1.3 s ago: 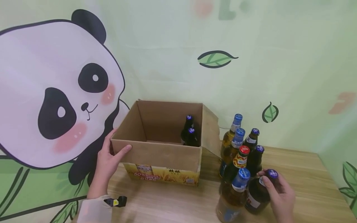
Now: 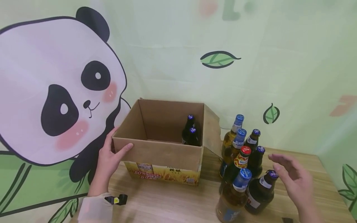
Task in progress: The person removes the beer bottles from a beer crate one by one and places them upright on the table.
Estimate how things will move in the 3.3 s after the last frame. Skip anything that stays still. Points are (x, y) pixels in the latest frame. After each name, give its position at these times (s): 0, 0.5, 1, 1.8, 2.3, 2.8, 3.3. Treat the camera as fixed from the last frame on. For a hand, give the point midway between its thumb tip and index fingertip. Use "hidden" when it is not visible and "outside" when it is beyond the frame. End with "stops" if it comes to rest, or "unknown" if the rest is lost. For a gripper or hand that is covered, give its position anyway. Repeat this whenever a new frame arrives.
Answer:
dark stubby beer bottle with purple cap: (192, 139) (192, 139) (192, 139) (191, 139) (189, 139) (189, 139) (189, 131)
right hand: (265, 156) (246, 136) (202, 131) (186, 130) (188, 135) (187, 134) (186, 121)

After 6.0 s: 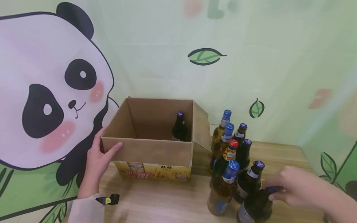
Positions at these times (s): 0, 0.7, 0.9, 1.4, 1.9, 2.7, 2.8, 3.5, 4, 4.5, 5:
dark stubby beer bottle with purple cap: (257, 206) (250, 206) (249, 205) (247, 205) (247, 205) (247, 204) (247, 204) (245, 197) stops
right hand: (255, 188) (248, 186) (247, 186) (245, 185) (245, 184) (245, 184) (245, 183) (235, 147) (192, 122) (178, 117) (176, 119)

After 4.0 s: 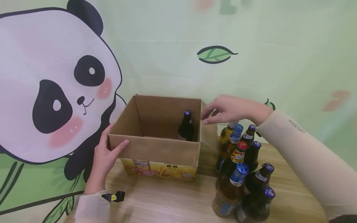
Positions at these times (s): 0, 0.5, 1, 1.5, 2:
right hand: (200, 122) (185, 116) (183, 118) (183, 118) (186, 108)

